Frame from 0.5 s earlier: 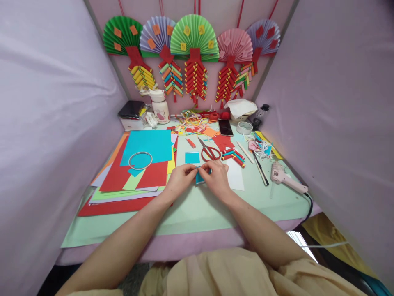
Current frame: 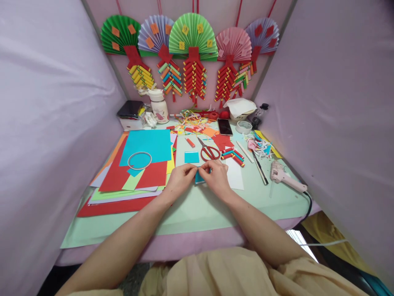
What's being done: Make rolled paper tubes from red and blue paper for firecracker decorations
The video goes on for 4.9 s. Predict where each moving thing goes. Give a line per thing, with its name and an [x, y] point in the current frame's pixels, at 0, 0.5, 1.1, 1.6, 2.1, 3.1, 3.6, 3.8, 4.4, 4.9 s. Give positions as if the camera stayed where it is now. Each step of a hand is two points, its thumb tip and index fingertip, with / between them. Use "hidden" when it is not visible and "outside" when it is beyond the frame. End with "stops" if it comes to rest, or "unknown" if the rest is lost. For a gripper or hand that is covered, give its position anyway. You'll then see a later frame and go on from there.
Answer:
small blue paper rectangle: [199, 176] [198, 170] [200, 171] [201, 171] [200, 170] [200, 171] [194, 171] stops
left hand: [196, 169]/[200, 171] [191, 163]/[193, 166] [194, 162]/[196, 166] [195, 163]/[196, 166] [194, 162]/[195, 167] [193, 164]/[191, 154] [195, 166]/[194, 167] [195, 167]/[195, 167] [196, 168]/[197, 168] [198, 170]/[200, 170]
right hand: [201, 168]/[202, 172] [207, 163]/[206, 167] [208, 161]/[210, 163] [208, 161]/[211, 164] [209, 160]/[211, 157] [205, 162]/[211, 157] [208, 162]/[207, 159] [206, 165]/[204, 163] [205, 167]/[204, 168] [206, 167]/[206, 168]

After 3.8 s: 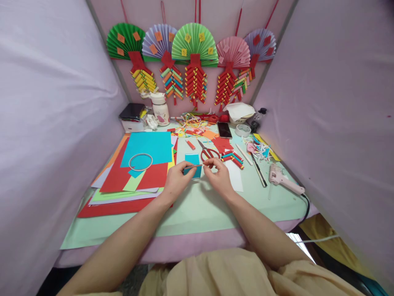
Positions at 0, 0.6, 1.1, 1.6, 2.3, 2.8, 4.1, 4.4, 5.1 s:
small blue paper rectangle: [195, 171] [195, 172] [196, 174] [193, 172] [196, 167] [197, 181] [198, 184] stops
thin orange paper strip: [196, 166] hidden hidden [192, 164] [202, 169] [195, 188] stops
left hand: [196, 168]/[195, 169] [197, 170]/[198, 169] [199, 172]/[200, 172] [194, 165]/[193, 165] [194, 164]/[193, 165] [199, 170]/[196, 172] [198, 175]/[198, 176] stops
right hand: [206, 167]/[204, 165] [206, 169]/[205, 170] [206, 168]/[206, 170] [261, 144]/[262, 148] [203, 167]/[204, 169] [198, 173]/[198, 174] stops

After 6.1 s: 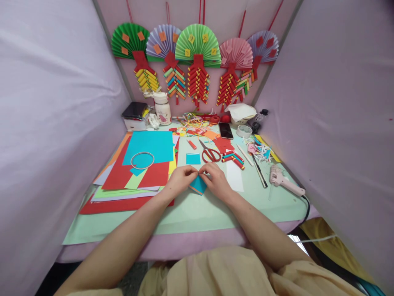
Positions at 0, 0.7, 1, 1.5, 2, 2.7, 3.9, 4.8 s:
small blue paper rectangle: [198, 184] [199, 185] [198, 185] [199, 185] [199, 185] [198, 186] [196, 175] [198, 176]
thin orange paper strip: [196, 191] [196, 192] [196, 191] [196, 191] [196, 191] [195, 191] [193, 182] [197, 184]
left hand: [197, 173]/[200, 176] [197, 173]/[200, 175] [197, 173]/[200, 175] [198, 173]/[200, 175] [198, 173]/[200, 175] [197, 173]/[200, 175] [193, 165]/[192, 167] [193, 170]/[191, 169]
right hand: [202, 173]/[200, 175] [202, 173]/[201, 175] [201, 173]/[200, 174] [202, 174]/[201, 174] [202, 173]/[201, 174] [201, 174]/[201, 175] [264, 138]/[264, 138] [211, 131]/[210, 131]

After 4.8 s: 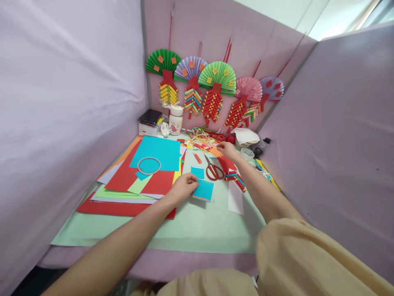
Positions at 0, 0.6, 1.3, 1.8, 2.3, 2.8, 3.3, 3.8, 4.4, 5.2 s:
small blue paper rectangle: [203, 190] [203, 192] [203, 192] [203, 191] [212, 188] [216, 198] [213, 191] [206, 181] [207, 184] [206, 185]
thin orange paper strip: [201, 198] [201, 200] [200, 199] [201, 200] [210, 195] [215, 208] [212, 201] hidden hidden hidden
thin orange paper strip: hidden hidden hidden [208, 142] [211, 166] [217, 176] [212, 179] hidden hidden hidden
left hand: [200, 184]/[197, 183] [199, 185]/[197, 184] [199, 185]/[198, 184] [198, 184]/[197, 184] [208, 182]/[204, 182] [213, 189]/[209, 187] [209, 184]/[207, 182] [204, 179]/[200, 179] [202, 182]/[202, 180] [202, 182]/[202, 181]
right hand: [218, 148]/[217, 148] [202, 148]/[205, 149] [207, 147]/[206, 147] [210, 139]/[209, 140] [220, 164]/[219, 166] [222, 175]/[218, 176] [217, 177]/[216, 178] [213, 180]/[211, 182] [209, 180]/[208, 185] [211, 182]/[209, 175]

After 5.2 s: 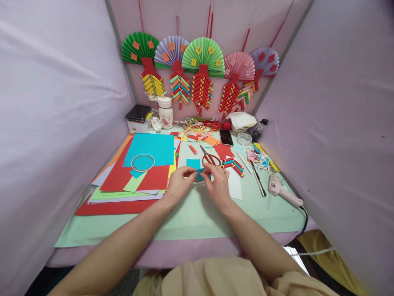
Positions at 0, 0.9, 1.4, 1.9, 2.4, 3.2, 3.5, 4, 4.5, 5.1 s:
left hand: [196, 174]/[196, 172] [198, 175]/[199, 174] [198, 174]/[199, 174] [194, 172]/[195, 171] [195, 172]/[197, 172] [196, 172]/[197, 172] [196, 171]/[196, 172] [203, 175]/[201, 174] [197, 170]/[195, 173] [192, 163]/[193, 167]
right hand: [204, 173]/[201, 166] [203, 173]/[206, 166] [203, 173]/[205, 167] [208, 171]/[210, 164] [210, 169]/[214, 163] [213, 167]/[216, 163] [213, 167]/[217, 161] [204, 173]/[208, 164] [211, 170]/[212, 163] [208, 172]/[209, 171]

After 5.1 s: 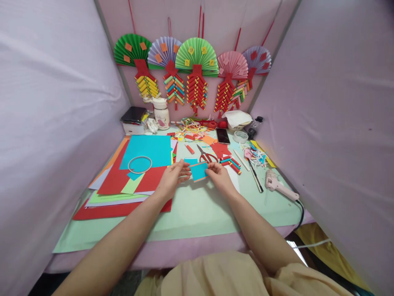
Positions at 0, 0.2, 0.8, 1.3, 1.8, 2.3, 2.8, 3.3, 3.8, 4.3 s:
small blue paper rectangle: [199, 171] [195, 183] [191, 179] [189, 173] [190, 175] [190, 177] [190, 178] [190, 177] [186, 171] [196, 174]
red-handled scissors: [205, 156] [205, 156] [206, 160] [205, 168] [204, 172] [205, 172] [205, 173] [207, 168] [201, 182] [204, 184]
thin orange paper strip: [198, 164] [192, 173] [187, 169] [184, 164] [185, 164] [186, 167] [186, 168] hidden hidden hidden
left hand: [189, 162]/[190, 167] [197, 174]/[194, 174] [192, 171]/[191, 169] [190, 166]/[190, 167] [190, 165]/[192, 166] [190, 167]/[192, 168] [191, 168]/[193, 169] [191, 167]/[191, 171] [186, 161]/[188, 162] [195, 169]/[197, 172]
right hand: [205, 171]/[206, 170] [202, 171]/[201, 173] [209, 164]/[212, 166] [202, 182]/[207, 168] [202, 183]/[206, 171] [204, 181]/[207, 173] [205, 180]/[207, 173] [207, 177]/[211, 173] [201, 185]/[200, 179] [206, 171]/[205, 172]

